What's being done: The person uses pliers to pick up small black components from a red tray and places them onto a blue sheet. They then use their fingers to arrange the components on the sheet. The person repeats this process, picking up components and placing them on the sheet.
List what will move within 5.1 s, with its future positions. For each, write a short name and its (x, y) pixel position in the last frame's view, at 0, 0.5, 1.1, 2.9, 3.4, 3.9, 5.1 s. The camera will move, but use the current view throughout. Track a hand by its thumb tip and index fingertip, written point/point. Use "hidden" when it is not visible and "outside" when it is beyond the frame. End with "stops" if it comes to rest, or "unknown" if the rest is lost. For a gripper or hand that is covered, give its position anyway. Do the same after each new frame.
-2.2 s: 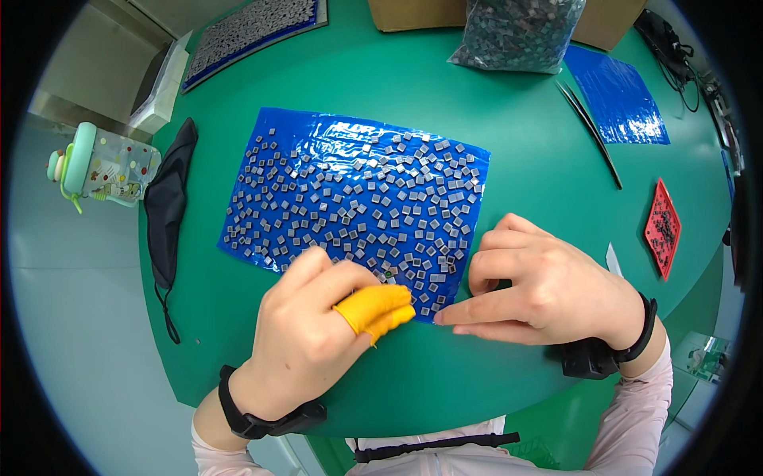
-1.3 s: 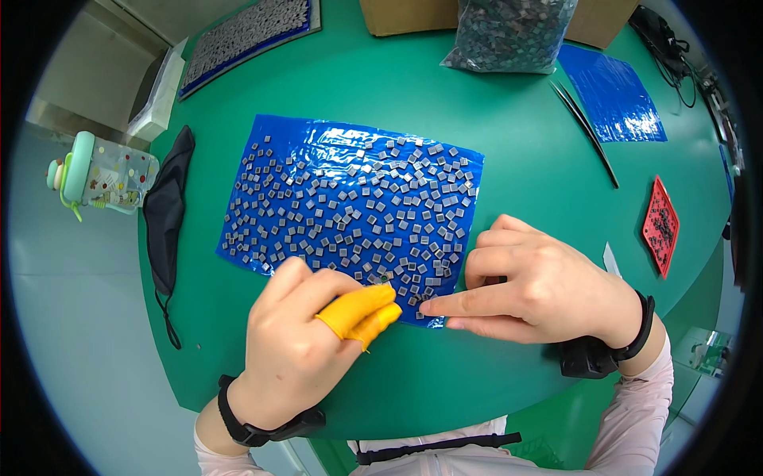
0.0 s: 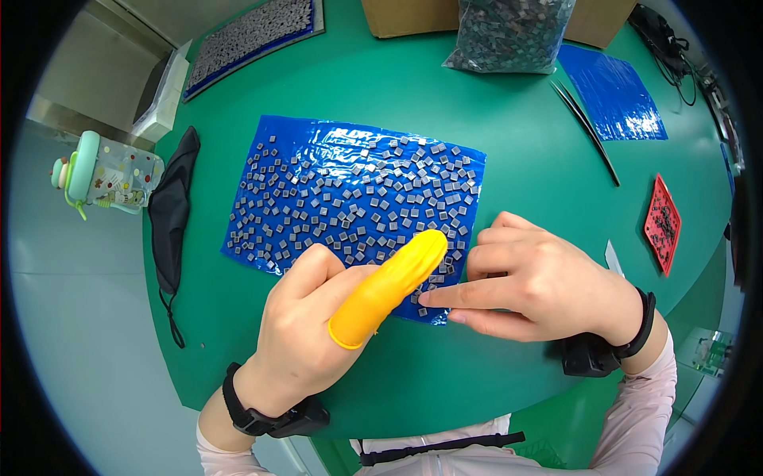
cluster of small grey square components: (422, 293) hidden hidden (409, 276) stops
left hand: (376, 306)/(401, 270) (393, 323)/(405, 286) (391, 328)/(403, 286) (384, 329)/(408, 304) (374, 325)/(380, 302) (380, 321)/(389, 300) (369, 327)/(372, 306)
right hand: (460, 320)/(440, 303) (460, 320)/(442, 300) (458, 321)/(440, 300) (455, 316)/(438, 290) (455, 312)/(428, 282) (455, 318)/(433, 293) (458, 309)/(433, 285)

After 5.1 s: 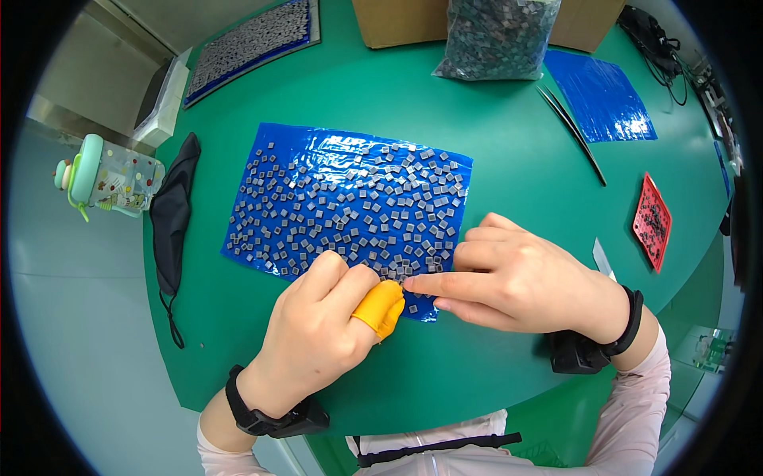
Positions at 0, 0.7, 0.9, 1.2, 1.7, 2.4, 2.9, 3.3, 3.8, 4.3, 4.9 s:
left hand: (365, 325)/(367, 304) (394, 321)/(392, 299) (378, 308)/(385, 285) (397, 325)/(408, 304) (384, 324)/(392, 306) (341, 315)/(359, 274) (355, 316)/(373, 274) (362, 317)/(378, 274) (358, 307)/(371, 272) (367, 310)/(381, 272) (377, 311)/(392, 283)
right hand: (449, 307)/(425, 284) (441, 319)/(445, 299) (459, 275)/(464, 257) (483, 309)/(494, 288) (471, 296)/(480, 281) (471, 293)/(478, 286) (462, 297)/(460, 285) (445, 287)/(437, 280) (446, 288)/(438, 279) (450, 295)/(431, 281) (461, 305)/(441, 288)

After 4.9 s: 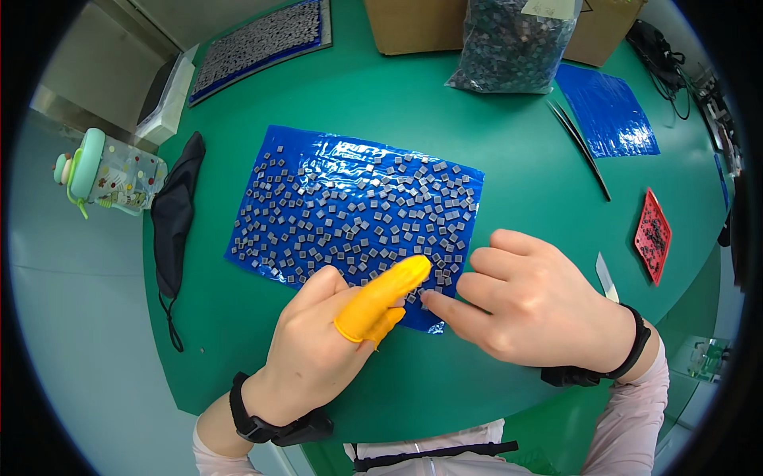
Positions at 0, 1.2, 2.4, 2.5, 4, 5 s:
left hand: (383, 321)/(401, 294) (385, 341)/(400, 303) (398, 359)/(422, 333) (396, 357)/(419, 332) (382, 362)/(417, 329) (393, 349)/(406, 328)
right hand: (467, 316)/(449, 299) (468, 311)/(447, 301) (468, 308)/(452, 294) (469, 307)/(456, 294) (473, 320)/(457, 304) (479, 303)/(455, 278)

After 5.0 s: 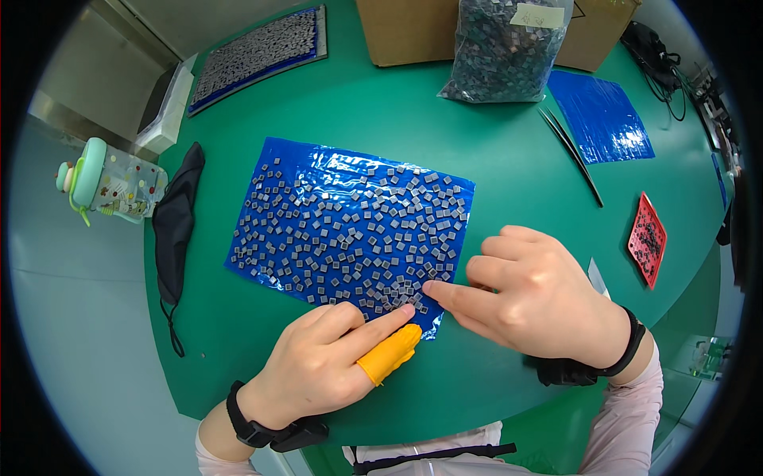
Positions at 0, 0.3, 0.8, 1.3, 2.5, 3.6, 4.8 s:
left hand: (388, 354)/(401, 333) (391, 356)/(407, 330) (392, 368)/(420, 333) (392, 378)/(419, 340) stops
right hand: (471, 309)/(448, 286) (470, 312)/(446, 290) (472, 314)/(449, 293) (470, 312)/(449, 291) (462, 305)/(446, 282) (461, 306)/(449, 286) (460, 294)/(451, 274)

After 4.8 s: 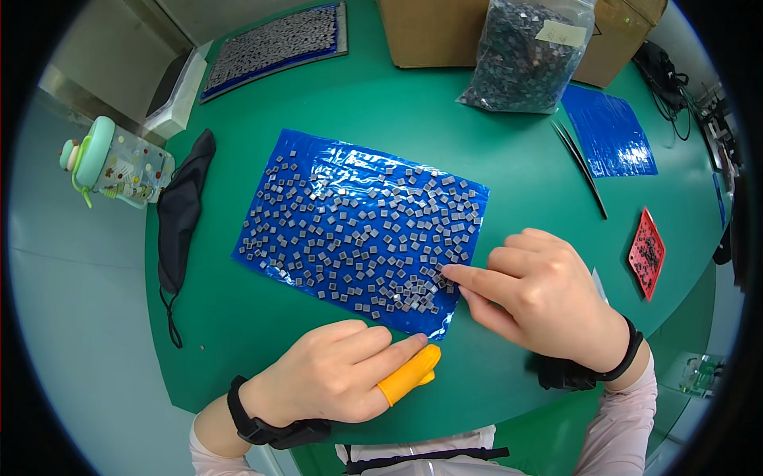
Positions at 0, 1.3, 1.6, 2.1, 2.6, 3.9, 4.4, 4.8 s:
left hand: (400, 377)/(428, 343) (396, 373)/(411, 352) (395, 373)/(403, 358) (401, 372)/(411, 357) (401, 359)/(420, 324) (395, 352)/(394, 337) (406, 359)/(398, 334) (405, 357)/(398, 330)
right hand: (469, 297)/(462, 276) (464, 301)/(446, 271) (463, 298)/(446, 263) (464, 299)/(441, 265) (464, 306)/(438, 272) (468, 315)/(454, 292) (478, 307)/(473, 288) (480, 300)/(475, 281)

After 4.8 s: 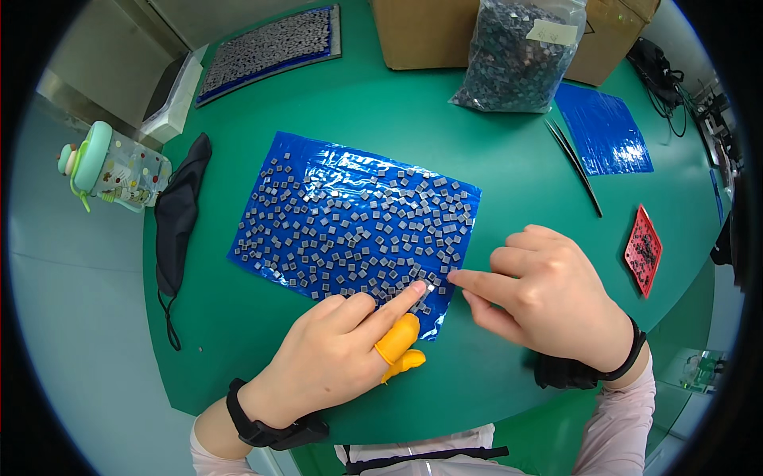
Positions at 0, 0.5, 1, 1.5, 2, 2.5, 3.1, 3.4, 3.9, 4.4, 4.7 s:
left hand: (401, 357)/(394, 330) (405, 358)/(396, 323) (406, 356)/(397, 317) (417, 379)/(413, 341) (425, 382)/(414, 344) (426, 379)/(415, 341) (425, 379)/(418, 338) stops
right hand: (475, 300)/(469, 281) (475, 298)/(472, 281) (477, 299)/(475, 284) (477, 290)/(476, 278) (470, 293)/(464, 269) (470, 294)/(465, 273) (468, 297)/(452, 267) (468, 297)/(452, 267) (468, 297)/(460, 269) (469, 298)/(459, 273) (471, 293)/(460, 261)

